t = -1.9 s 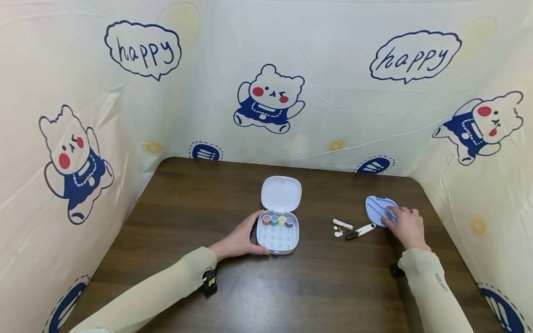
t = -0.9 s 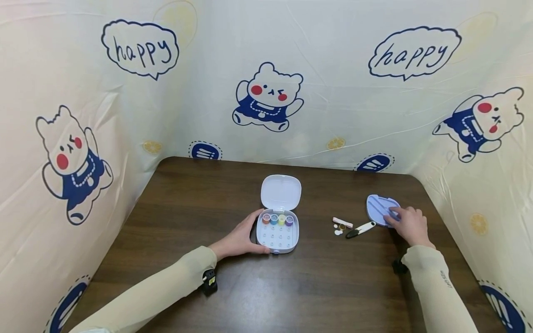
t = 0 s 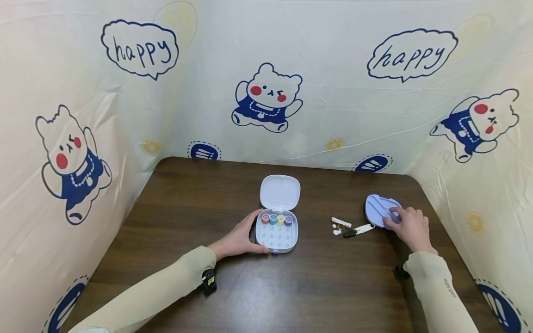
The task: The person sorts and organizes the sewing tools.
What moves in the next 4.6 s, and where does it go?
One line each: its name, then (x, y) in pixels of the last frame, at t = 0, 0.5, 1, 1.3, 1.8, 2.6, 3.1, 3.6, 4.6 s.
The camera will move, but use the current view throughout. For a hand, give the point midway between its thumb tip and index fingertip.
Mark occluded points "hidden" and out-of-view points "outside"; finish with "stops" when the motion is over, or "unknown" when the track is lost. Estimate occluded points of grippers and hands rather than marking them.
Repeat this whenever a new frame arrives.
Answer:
lavender plastic divider tray: (383, 211) (373, 210) (364, 210) (358, 212) (344, 217) (327, 222) (318, 225) (304, 227) (284, 228)
right hand: (380, 216) (370, 216) (361, 215) (355, 217) (341, 221) (324, 226) (314, 229) (301, 230) (281, 231)

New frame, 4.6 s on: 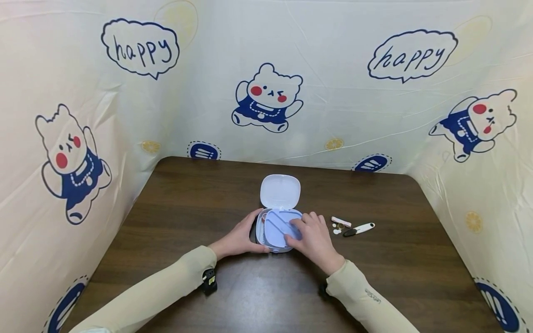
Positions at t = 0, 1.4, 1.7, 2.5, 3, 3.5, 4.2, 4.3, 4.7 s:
right hand: (281, 231) (272, 231) (272, 231) (273, 232) (274, 232) (294, 227) (325, 221) (328, 220) (333, 221)

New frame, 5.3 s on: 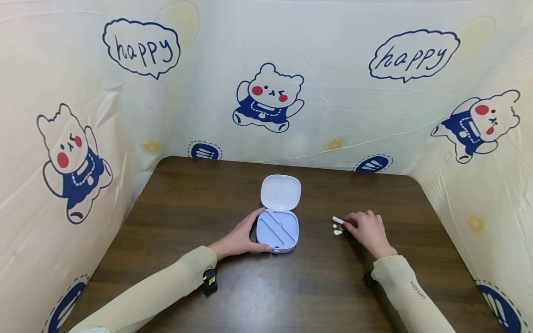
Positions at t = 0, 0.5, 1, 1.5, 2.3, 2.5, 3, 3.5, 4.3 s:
pale pink needle tube: (341, 221) (342, 222) (342, 222) (342, 221) (330, 221) (327, 222) (316, 223) (299, 225) (275, 230)
right hand: (338, 223) (341, 225) (341, 227) (341, 225) (330, 225) (327, 226) (316, 227) (299, 230) (275, 235)

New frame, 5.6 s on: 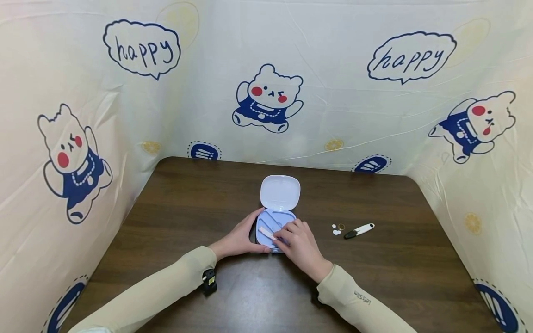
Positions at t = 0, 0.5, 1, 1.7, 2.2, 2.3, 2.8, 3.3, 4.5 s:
right hand: (265, 240) (265, 241) (266, 243) (269, 242) (285, 238) (290, 237) (315, 231) (332, 227) (335, 227)

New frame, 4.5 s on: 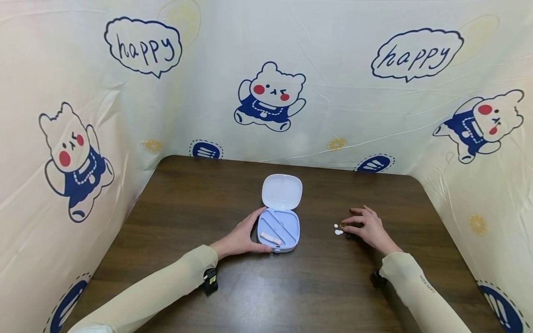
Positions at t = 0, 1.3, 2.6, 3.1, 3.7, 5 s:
brass thimble ring: (342, 226) (333, 221) (303, 224) (293, 224) (281, 226) (266, 229)
right hand: (337, 227) (328, 223) (296, 227) (285, 226) (274, 228) (259, 229)

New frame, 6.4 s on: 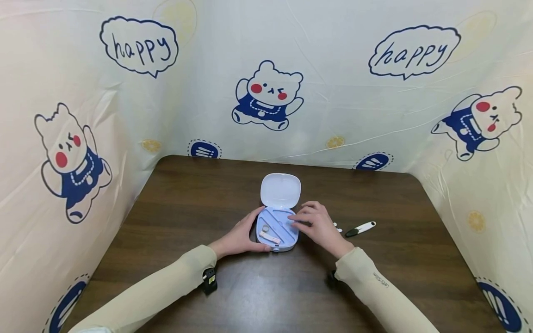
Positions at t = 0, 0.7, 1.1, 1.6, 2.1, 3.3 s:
right hand: (283, 224) (312, 224) (331, 224) (350, 223) (361, 226) (363, 232)

